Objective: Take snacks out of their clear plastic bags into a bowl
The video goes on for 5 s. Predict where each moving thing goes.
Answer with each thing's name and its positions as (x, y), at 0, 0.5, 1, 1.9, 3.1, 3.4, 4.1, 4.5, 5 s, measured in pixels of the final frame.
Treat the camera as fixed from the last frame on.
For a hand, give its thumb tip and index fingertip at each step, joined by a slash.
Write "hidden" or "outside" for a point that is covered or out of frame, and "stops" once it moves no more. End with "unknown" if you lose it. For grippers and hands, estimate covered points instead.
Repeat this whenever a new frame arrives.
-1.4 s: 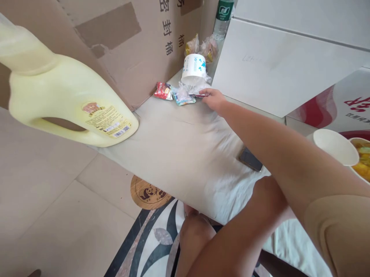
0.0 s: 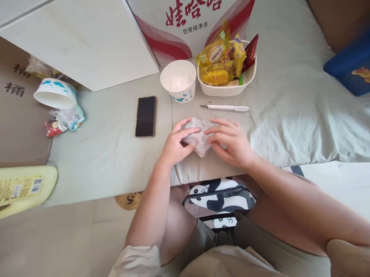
clear plastic bag: (198, 136) (194, 141) (197, 136) (181, 132) (161, 123) (183, 132) (195, 137) (193, 142) (182, 152)
white snack packet: (196, 136) (189, 140) (197, 134) (181, 128) (160, 121) (186, 128) (197, 136) (199, 134) (197, 142)
white craft knife: (227, 108) (227, 108) (227, 108) (227, 108) (216, 118) (220, 116) (226, 115) stops
left hand: (199, 141)/(199, 130) (193, 143)/(191, 132) (203, 149)/(186, 117) (189, 136)/(173, 118) (167, 126)/(149, 119) (169, 123)/(170, 118) (179, 131)/(173, 132) (181, 137)/(175, 132) (164, 121)/(161, 133)
right hand: (213, 141)/(206, 146) (206, 141)/(202, 129) (202, 134)/(205, 108) (204, 142)/(191, 133) (219, 124)/(213, 119) (215, 130)/(210, 112) (218, 120)/(222, 119) (217, 128)/(212, 119) (214, 142)/(213, 145)

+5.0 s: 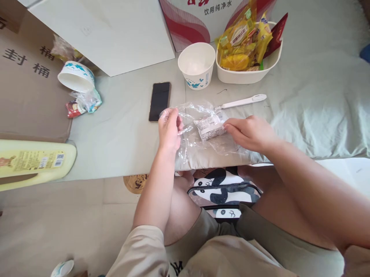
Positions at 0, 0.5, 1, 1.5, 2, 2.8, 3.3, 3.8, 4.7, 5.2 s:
clear plastic bag: (198, 131) (195, 132) (200, 121) (208, 128) (208, 130) (204, 132) (196, 134) (209, 142) (213, 154) (211, 144)
white snack packet: (210, 127) (210, 130) (226, 119) (281, 55) (252, 57) (262, 58) stops
left hand: (180, 102)/(175, 115) (188, 106)/(181, 124) (162, 109)/(160, 117) (160, 108)/(158, 117) (164, 105)/(161, 116) (200, 158)/(199, 134) (167, 147)/(170, 150) (179, 178)/(181, 168) (201, 162)/(204, 146) (191, 151)/(189, 142)
right hand: (228, 127)/(226, 132) (221, 135)/(200, 129) (225, 126)/(227, 116) (271, 77)/(282, 40) (247, 60)/(248, 48) (215, 145)/(208, 139) (232, 151)/(220, 148) (242, 143)/(237, 150) (235, 151)/(237, 157) (254, 125)/(249, 130)

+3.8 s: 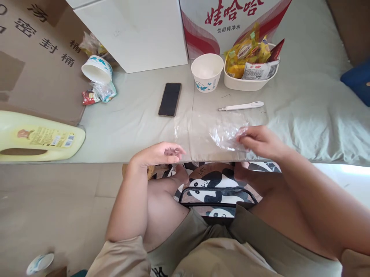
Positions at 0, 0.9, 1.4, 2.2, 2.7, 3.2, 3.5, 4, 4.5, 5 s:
clear plastic bag: (211, 135) (213, 149) (213, 136) (207, 141) (217, 131) (216, 130) (211, 134) (211, 134) (219, 139) (226, 178)
left hand: (182, 163)/(184, 155) (201, 155)/(205, 141) (195, 139)/(194, 133) (181, 133)/(177, 144) (197, 154)/(197, 157) (190, 137)/(187, 130) (184, 132)/(180, 124) (182, 145)/(180, 140) (196, 139)/(193, 137) (210, 153)/(198, 146)
right hand: (239, 139)/(235, 144) (232, 146)/(234, 152) (250, 124)/(246, 127) (242, 140)/(245, 148) (248, 121)/(242, 127) (248, 116)/(250, 123) (245, 121)/(245, 122) (245, 127)/(244, 116) (243, 129)/(246, 107) (224, 168)/(212, 144)

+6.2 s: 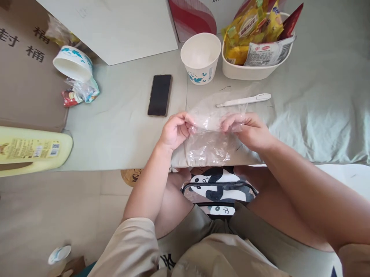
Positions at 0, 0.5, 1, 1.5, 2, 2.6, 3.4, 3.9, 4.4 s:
clear plastic bag: (210, 135) (215, 133) (206, 129) (220, 134) (216, 124) (214, 128) (230, 116) (224, 112) outside
left hand: (188, 115)/(189, 124) (195, 122)/(199, 131) (198, 123)/(186, 116) (204, 132)/(200, 130) (204, 125)/(199, 120) (199, 125)/(191, 124) (224, 111)/(223, 107) (227, 115)/(210, 113) (253, 15)/(236, 22)
right hand: (223, 127)/(223, 132) (229, 127)/(230, 132) (227, 131)/(223, 126) (234, 114)/(238, 109) (218, 127)/(227, 129) (229, 119)/(235, 118) (232, 113)/(238, 108) (234, 117)/(234, 115) (227, 117)/(224, 118)

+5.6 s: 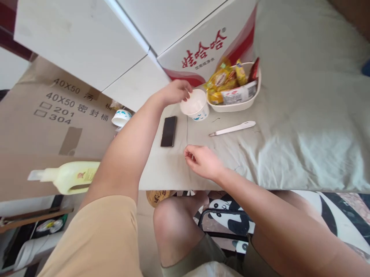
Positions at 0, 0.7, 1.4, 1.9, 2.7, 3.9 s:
clear plastic bag: hidden (127, 133) (148, 142) (198, 131) (174, 141) (203, 152)
teal and blue snack packets: hidden (128, 134) (148, 142) (199, 133) (173, 142) (203, 153)
left hand: (183, 93)/(185, 89) (133, 140)/(129, 135) (138, 146)/(143, 144) (184, 137)/(187, 136) (170, 148)/(168, 138) (192, 152)/(185, 140)
right hand: (189, 158)/(186, 160) (178, 176)/(180, 179) (177, 168)/(176, 163) (200, 143)/(198, 136) (229, 138)/(223, 129) (228, 139)/(219, 129)

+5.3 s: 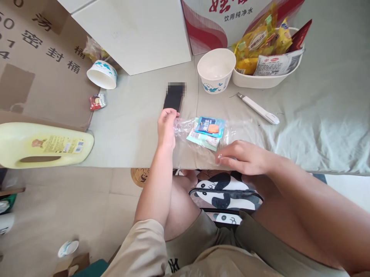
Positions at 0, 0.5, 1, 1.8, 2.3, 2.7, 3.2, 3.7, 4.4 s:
clear plastic bag: (211, 135) (220, 136) (210, 136) (215, 131) (212, 130) (214, 132) (215, 130) stops
teal and blue snack packets: (206, 132) (213, 133) (214, 130) (268, 100) (289, 16) (261, 47) (258, 53) (275, 8) (246, 42)
left hand: (176, 112)/(175, 114) (190, 151)/(198, 129) (194, 125)/(196, 124) (189, 115)/(190, 118) stops

